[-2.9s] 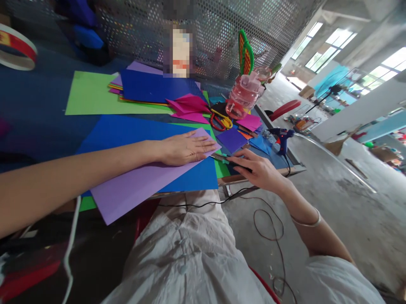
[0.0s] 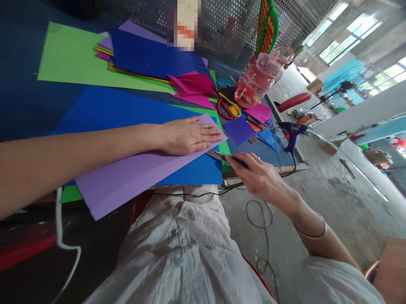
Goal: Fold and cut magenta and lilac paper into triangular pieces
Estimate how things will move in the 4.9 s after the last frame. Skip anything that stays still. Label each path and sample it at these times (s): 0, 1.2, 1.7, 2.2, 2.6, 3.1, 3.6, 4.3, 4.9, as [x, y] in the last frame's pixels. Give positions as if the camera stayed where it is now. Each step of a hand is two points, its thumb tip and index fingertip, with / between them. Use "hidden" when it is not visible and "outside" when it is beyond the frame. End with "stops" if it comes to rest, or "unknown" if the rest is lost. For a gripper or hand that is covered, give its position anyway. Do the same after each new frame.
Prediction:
lilac paper sheet: [151, 168] [150, 168] [151, 168] [165, 156] stops

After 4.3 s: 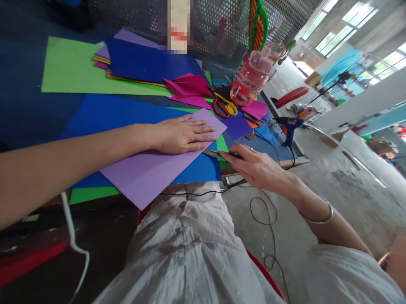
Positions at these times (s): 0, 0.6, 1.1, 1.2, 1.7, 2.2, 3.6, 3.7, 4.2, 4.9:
green and black utility knife: [225, 155] [222, 156] [222, 158] [221, 158] [222, 160] [220, 161] [216, 166] [216, 166] [214, 166] [210, 172]
lilac paper sheet: [164, 156] [164, 155] [173, 152] stops
right hand: [235, 163]/[218, 155] [232, 165]/[215, 157] [231, 164]/[215, 155] [231, 164]/[214, 155] [232, 167]/[217, 156] [233, 168]/[216, 158] [234, 171]/[213, 163] [234, 171]/[213, 163] [231, 172]/[208, 164] [230, 176]/[206, 169]

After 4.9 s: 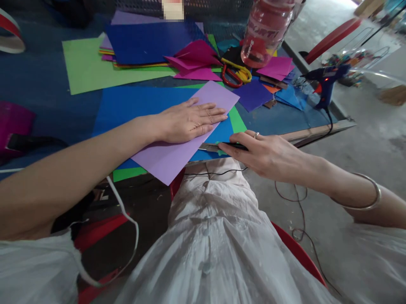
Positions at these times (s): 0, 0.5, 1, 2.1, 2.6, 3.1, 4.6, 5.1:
green and black utility knife: [225, 148] [231, 132] [228, 132] [227, 136] [225, 139] [223, 142] [216, 153] [213, 155]
lilac paper sheet: [187, 131] [194, 122] stops
left hand: [213, 127]/[227, 117] [220, 116]/[230, 103] [213, 124]/[224, 113] [214, 126]/[227, 115] [215, 126]/[228, 116] stops
right hand: [246, 150]/[219, 145] [244, 137]/[224, 130] [239, 138]/[222, 130] [243, 139]/[221, 134] [244, 140]/[218, 135] [242, 144]/[216, 140] [236, 153]/[211, 150] [232, 156]/[207, 152]

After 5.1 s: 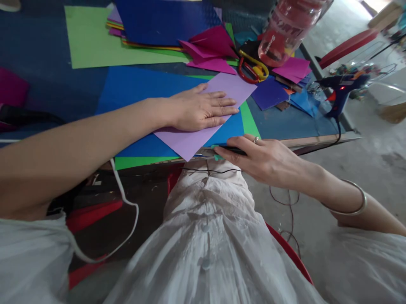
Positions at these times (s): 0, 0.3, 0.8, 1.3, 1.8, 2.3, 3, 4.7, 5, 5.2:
green and black utility knife: [222, 152] [222, 155] [219, 153] [217, 154] [216, 156] [217, 168] [292, 87] [308, 80] stops
lilac paper sheet: [206, 114] [206, 115] [206, 114] [205, 114] [205, 114] [205, 115] [201, 115] [187, 127] [191, 131] [187, 118]
left hand: [230, 121]/[239, 111] [227, 121]/[239, 111] [225, 123]/[239, 112] [228, 121]/[238, 111] [227, 122]/[239, 111] [225, 123]/[239, 111] [221, 101]/[203, 65] [185, 97]/[176, 108] [182, 97]/[186, 108] [169, 82]/[174, 91]
right hand: [242, 156]/[217, 149] [242, 157]/[217, 150] [239, 157]/[214, 152] [239, 157]/[212, 152] [237, 157]/[213, 152] [238, 168]/[212, 164] [284, 105]/[283, 85] [211, 109]/[192, 96] [211, 110]/[192, 95] [211, 95]/[194, 88]

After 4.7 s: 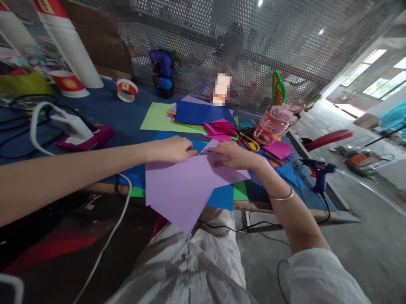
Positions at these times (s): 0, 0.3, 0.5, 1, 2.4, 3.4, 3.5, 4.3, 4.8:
lilac paper sheet: [193, 175] [196, 178] [195, 168] [197, 147] [202, 149] [188, 147] [185, 144] [193, 159] [189, 153]
lilac paper sheet: [188, 205] [188, 205] [188, 205] [192, 182] [161, 148] stops
left hand: [198, 156]/[190, 161] [196, 156]/[197, 162] [191, 146]/[192, 150] [191, 226]/[209, 210] [202, 149]/[210, 136] [202, 162]/[213, 155] [197, 157]/[211, 157] [206, 187]/[203, 187] [206, 173]/[212, 174]
right hand: [214, 165]/[204, 155] [215, 166]/[204, 153] [217, 156]/[206, 150] [220, 147]/[213, 138] [221, 144]/[213, 135] [221, 146]/[217, 142] [229, 145]/[221, 141] [226, 189]/[219, 183] [222, 168]/[224, 173]

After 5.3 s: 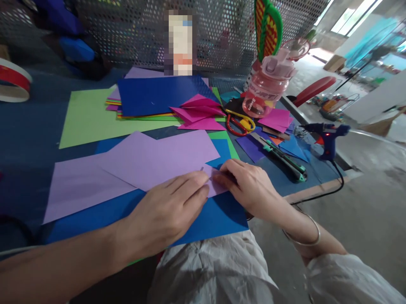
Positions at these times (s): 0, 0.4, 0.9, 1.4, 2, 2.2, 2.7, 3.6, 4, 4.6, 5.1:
lilac paper sheet: [160, 164] [161, 162] [164, 163] [162, 161] [56, 1] [110, 56] [127, 51] [136, 49] [126, 36] [128, 45] [144, 70]
left hand: [202, 197]/[210, 191] [195, 200]/[215, 189] [203, 197]/[213, 187] [204, 197]/[204, 194] [195, 165]/[185, 167] [179, 146]/[173, 133] [178, 142]/[174, 139] [176, 142]/[176, 134] [176, 140]/[173, 135] [174, 140]/[171, 137] [168, 133]/[172, 140]
right hand: [217, 174]/[221, 178] [215, 173]/[222, 177] [216, 177]/[221, 168] [213, 176]/[217, 168] [188, 125]/[205, 123] [190, 134]/[202, 131] [191, 140]/[202, 142] [197, 137]/[214, 149] [197, 137]/[216, 151] [197, 139]/[212, 152] [199, 135]/[216, 148]

